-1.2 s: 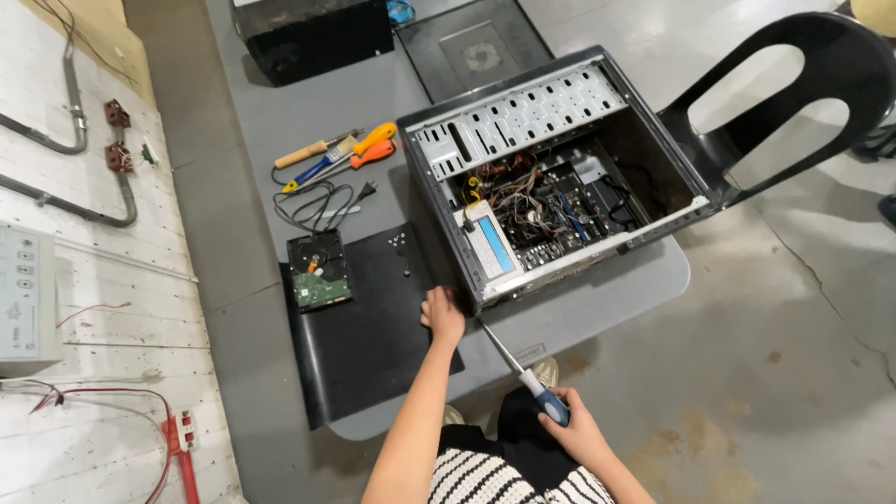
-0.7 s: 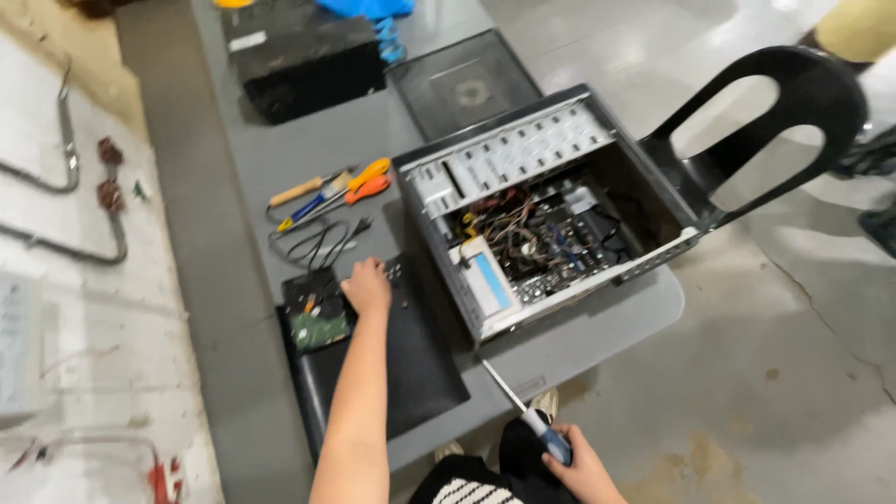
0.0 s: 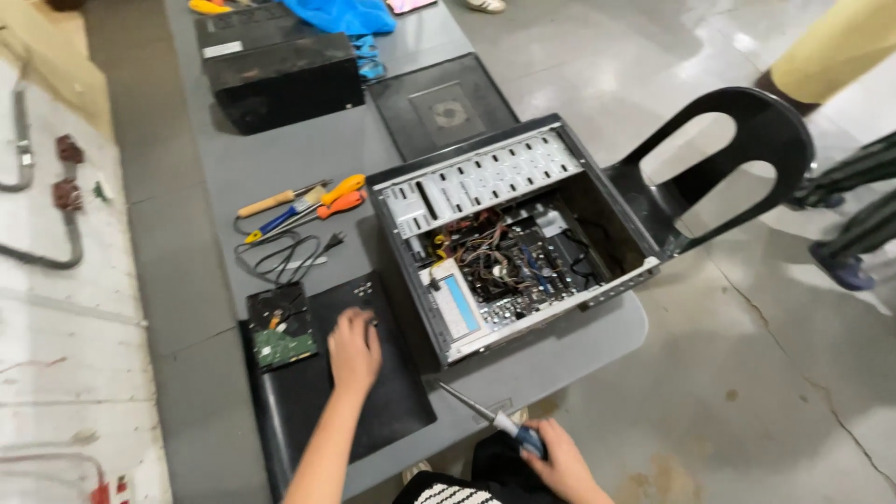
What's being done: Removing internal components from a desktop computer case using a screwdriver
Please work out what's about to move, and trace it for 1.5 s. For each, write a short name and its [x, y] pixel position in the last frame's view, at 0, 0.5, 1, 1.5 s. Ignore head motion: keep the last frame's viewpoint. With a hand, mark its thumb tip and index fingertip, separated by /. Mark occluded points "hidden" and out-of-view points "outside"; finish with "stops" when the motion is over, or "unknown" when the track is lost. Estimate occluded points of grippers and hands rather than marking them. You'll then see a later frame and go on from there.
long screwdriver with blue and gray handle: [501, 420] [450, 394] [424, 386] [425, 367]
left hand: [371, 328]/[371, 315] [350, 438]/[345, 417] [346, 447]/[330, 421] [370, 408]/[359, 385]
right hand: [523, 453]/[523, 427] [461, 424]/[472, 402] [431, 421]/[441, 392] [487, 405]/[490, 378]

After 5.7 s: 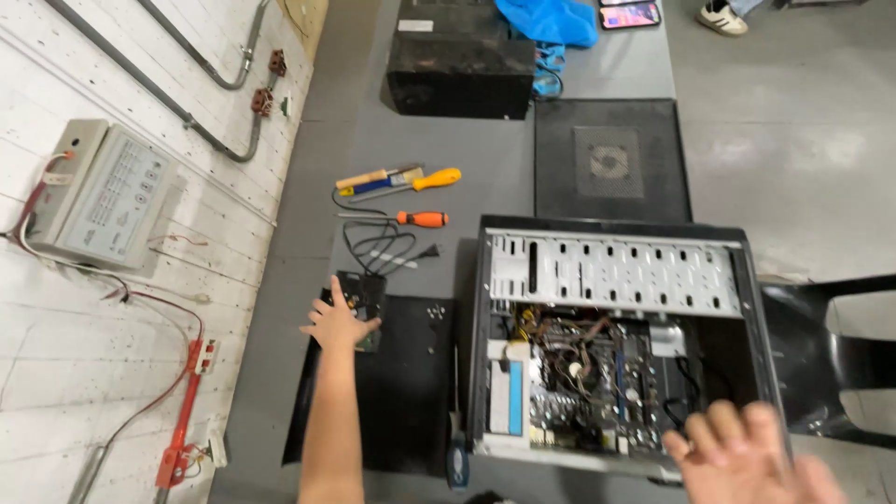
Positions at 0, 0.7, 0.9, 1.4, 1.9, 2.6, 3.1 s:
left hand: [382, 321]/[330, 279] [349, 305]/[307, 315] [350, 288]/[311, 302] [361, 278]/[322, 272] [487, 432]/[501, 417] [509, 426]/[504, 413] [499, 423]/[499, 432]
right hand: [818, 477]/[761, 435] [570, 438]/[574, 422] [568, 435]/[572, 421] [553, 419]/[554, 395] [512, 365]/[525, 332] [491, 386]/[516, 333] [492, 394]/[499, 354]

